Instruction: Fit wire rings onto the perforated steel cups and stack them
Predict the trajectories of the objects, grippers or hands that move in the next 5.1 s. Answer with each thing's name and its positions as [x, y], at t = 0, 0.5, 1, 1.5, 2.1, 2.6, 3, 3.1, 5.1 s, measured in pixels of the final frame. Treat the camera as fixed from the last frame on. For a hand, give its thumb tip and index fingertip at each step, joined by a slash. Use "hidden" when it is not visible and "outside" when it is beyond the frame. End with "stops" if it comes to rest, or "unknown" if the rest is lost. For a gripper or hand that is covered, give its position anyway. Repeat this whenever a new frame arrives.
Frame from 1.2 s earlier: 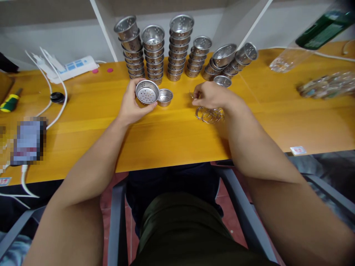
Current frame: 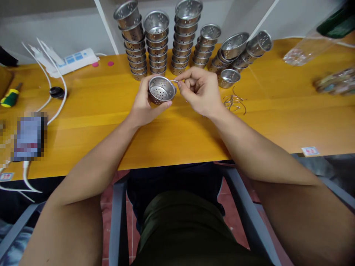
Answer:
perforated steel cup: [161, 90] [162, 94] [164, 96] [163, 96] [164, 96] [164, 96] [164, 95] [162, 93] [235, 71]
thin wire ring: [176, 81] [175, 85] [173, 89] [168, 99] [167, 101] [167, 102] [166, 100] [166, 100] hidden
left hand: [171, 107]/[160, 78] [173, 110]/[163, 82] [177, 113]/[166, 85] [175, 114]/[168, 87] [176, 114]/[169, 88] [176, 112]/[169, 87] [174, 112]/[167, 84] [172, 109]/[163, 79] [166, 113]/[163, 100]
right hand: [164, 83]/[171, 82] [162, 89]/[166, 86] [160, 94]/[163, 88] [161, 108]/[174, 100] [164, 111]/[171, 102] [164, 111]/[172, 103] [164, 109]/[169, 94] [167, 103]/[168, 89] [235, 67]/[249, 49]

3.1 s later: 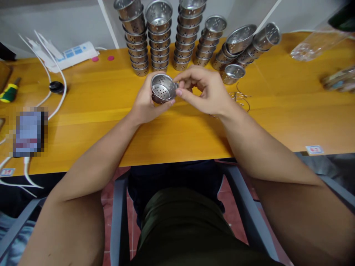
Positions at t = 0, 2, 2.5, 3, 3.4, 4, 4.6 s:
perforated steel cup: [164, 89] [241, 65] stops
perforated steel cup: hidden [168, 89] [164, 96] [162, 91] [160, 88] [160, 88] [166, 91]
thin wire ring: hidden hidden hidden hidden [198, 84] [185, 74] [176, 84]
left hand: [173, 105]/[165, 74] [167, 109]/[164, 97] [168, 110]/[161, 85] [168, 107]/[160, 82] [166, 103]/[157, 78] [164, 105]/[158, 79] [170, 107]/[167, 85]
right hand: [169, 99]/[170, 85] [240, 62]/[255, 43] [221, 96]/[224, 95] unknown

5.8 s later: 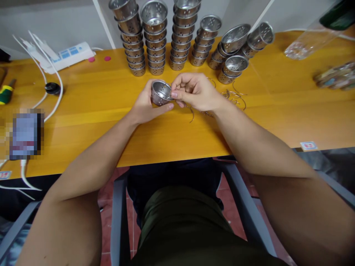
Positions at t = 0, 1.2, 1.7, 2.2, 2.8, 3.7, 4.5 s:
perforated steel cup: [161, 93] [159, 88] [241, 33] [241, 60] stops
perforated steel cup: [236, 38] [236, 38] [236, 38] [236, 38] [234, 37] [221, 19] [156, 87]
left hand: [171, 112]/[165, 85] [167, 106]/[158, 75] [166, 107]/[154, 73] [164, 103]/[151, 74] [162, 102]/[150, 72] [166, 104]/[153, 70] [169, 106]/[155, 67]
right hand: [165, 101]/[173, 94] [163, 108]/[155, 96] [220, 62]/[239, 25] [226, 73]/[236, 60] [233, 49]/[233, 37] [216, 52]/[215, 45] [209, 39]/[217, 24]

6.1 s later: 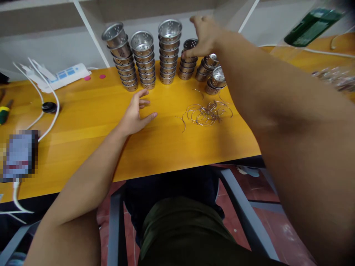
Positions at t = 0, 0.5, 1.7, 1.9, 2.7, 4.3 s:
short stack of steel cups: [189, 60] [177, 87] [152, 106] [152, 108] [153, 109] [153, 97]
left hand: [153, 117]/[147, 92] [160, 122]/[150, 91] [160, 123]/[153, 104] [159, 123]/[154, 105] [160, 126]/[156, 106] [154, 119]/[142, 97]
right hand: [184, 62]/[191, 21] [175, 94]/[168, 72] [147, 119]/[144, 95] [148, 121]/[144, 96] [151, 124]/[146, 99] [151, 116]/[153, 84]

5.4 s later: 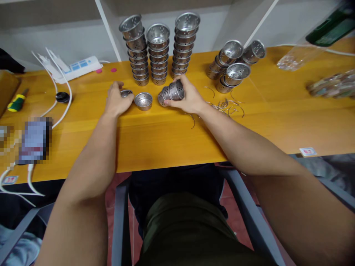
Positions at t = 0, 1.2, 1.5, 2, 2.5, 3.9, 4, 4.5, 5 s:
short stack of steel cups: [171, 93] [168, 90] [163, 96] [146, 85] [155, 91] hidden hidden hidden hidden
perforated steel cup: [126, 95] [119, 94] stops
perforated steel cup: hidden hidden hidden [173, 94] [161, 85] stops
left hand: [134, 95]/[128, 86] [167, 111]/[159, 82] [175, 111]/[163, 87] [157, 100]/[143, 72] [165, 109]/[156, 79] [162, 111]/[155, 92] [163, 111]/[151, 85] [168, 113]/[153, 83] [168, 112]/[154, 84]
right hand: [163, 106]/[168, 83] [160, 103]/[161, 81] [159, 96]/[156, 84] [164, 107]/[166, 81] [155, 111]/[155, 71] [170, 97]/[175, 78] [173, 90]/[179, 74] [193, 123]/[191, 124] [190, 126]/[189, 124]

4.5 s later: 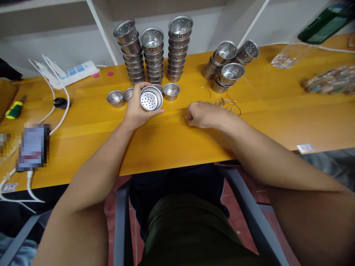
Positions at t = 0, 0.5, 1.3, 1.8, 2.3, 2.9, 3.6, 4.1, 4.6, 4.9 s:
perforated steel cup: [151, 99] [152, 100] [154, 98] [158, 101] [160, 103] [161, 104] [158, 106] [158, 106] [156, 102] [160, 102]
thin wire ring: [185, 118] [182, 118] [178, 98] [170, 95] [169, 98] [166, 101] [164, 108] [163, 110] [160, 106] [162, 106]
left hand: [166, 115]/[150, 87] [166, 114]/[151, 87] [160, 116]/[152, 89] [164, 116]/[157, 91] [166, 118]/[161, 94] [172, 117]/[162, 95] [169, 120]/[162, 97] [168, 121]/[161, 97] [166, 116]/[156, 91] [167, 120]/[158, 92]
right hand: [191, 124]/[189, 125] [188, 126]/[187, 126] [168, 92]/[174, 89] [162, 101]/[166, 96] [168, 104]/[165, 98] [160, 99]/[165, 100] [162, 113]/[167, 107] [163, 117]/[166, 109] [160, 116]/[160, 108] [155, 119]/[153, 92]

